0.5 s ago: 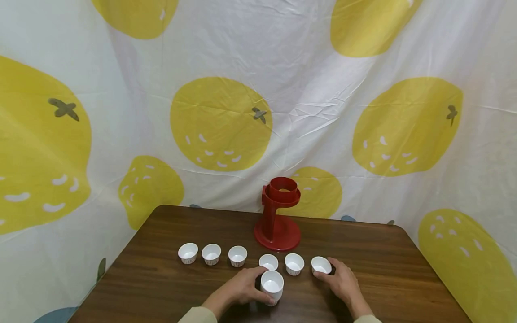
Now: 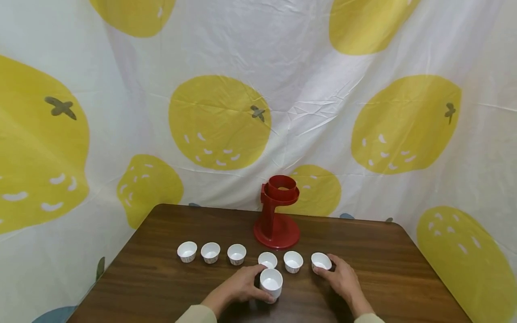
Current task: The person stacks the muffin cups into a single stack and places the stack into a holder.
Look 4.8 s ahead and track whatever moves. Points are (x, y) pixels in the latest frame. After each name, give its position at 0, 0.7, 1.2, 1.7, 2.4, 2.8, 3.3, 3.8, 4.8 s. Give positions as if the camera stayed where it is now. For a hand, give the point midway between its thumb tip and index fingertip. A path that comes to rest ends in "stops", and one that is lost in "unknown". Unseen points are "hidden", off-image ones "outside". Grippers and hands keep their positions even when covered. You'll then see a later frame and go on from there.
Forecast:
white paper muffin cup: (321, 263) (320, 263) (318, 265) (314, 265) (304, 261) (299, 260) (293, 262) (282, 266) (273, 275)
right hand: (321, 256) (319, 256) (317, 258) (313, 257) (303, 253) (300, 253) (293, 253) (283, 258) (274, 267)

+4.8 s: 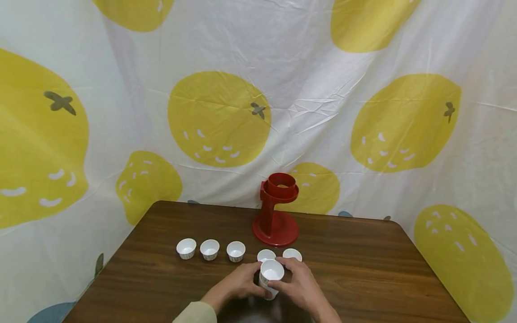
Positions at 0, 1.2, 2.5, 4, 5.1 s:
right hand: (273, 264) (272, 270) (290, 255) (300, 251) (292, 254)

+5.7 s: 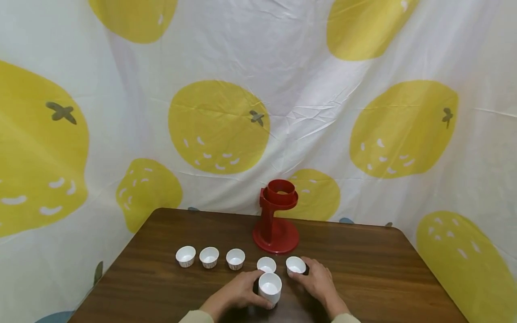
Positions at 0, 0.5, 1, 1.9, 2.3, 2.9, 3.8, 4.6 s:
white paper muffin cup: (296, 266) (297, 267) (297, 269) (297, 267) (297, 267) (296, 265) (288, 265) (280, 269)
right hand: (295, 260) (297, 260) (297, 263) (296, 261) (297, 260) (295, 258) (287, 258) (279, 262)

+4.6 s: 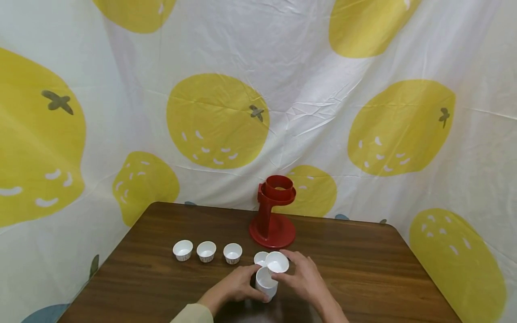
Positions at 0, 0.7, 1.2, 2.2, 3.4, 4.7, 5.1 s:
white paper muffin cup: (277, 264) (272, 269) (269, 272) (267, 278) stops
left hand: (270, 279) (269, 281) (270, 280) (269, 281) (255, 268) (206, 236) (196, 235)
right hand: (277, 257) (273, 262) (270, 264) (268, 271) stops

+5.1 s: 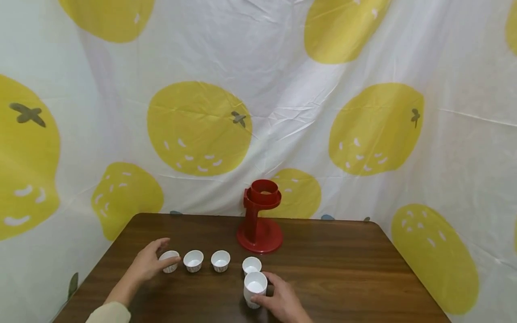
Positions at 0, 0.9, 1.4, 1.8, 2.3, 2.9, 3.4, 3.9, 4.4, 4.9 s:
white paper muffin cup: (170, 261) (170, 261) (169, 260) (168, 260) (166, 257) (167, 248) (180, 242) (197, 240) (209, 243) (215, 246)
left hand: (182, 244) (176, 251) (178, 253) (178, 254) (177, 251) (178, 242) (190, 237) (205, 234) (217, 237) (223, 240)

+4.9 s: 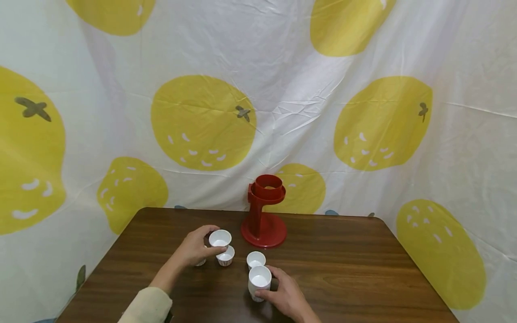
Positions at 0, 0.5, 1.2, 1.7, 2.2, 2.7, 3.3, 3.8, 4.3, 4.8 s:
white paper muffin cup: (220, 240) (228, 242) (239, 246) (250, 254) (256, 262) (259, 268) (260, 273) stops
left hand: (227, 235) (234, 237) (246, 241) (256, 248) (262, 257) (265, 262) (265, 265) (264, 267) (262, 269) (256, 261)

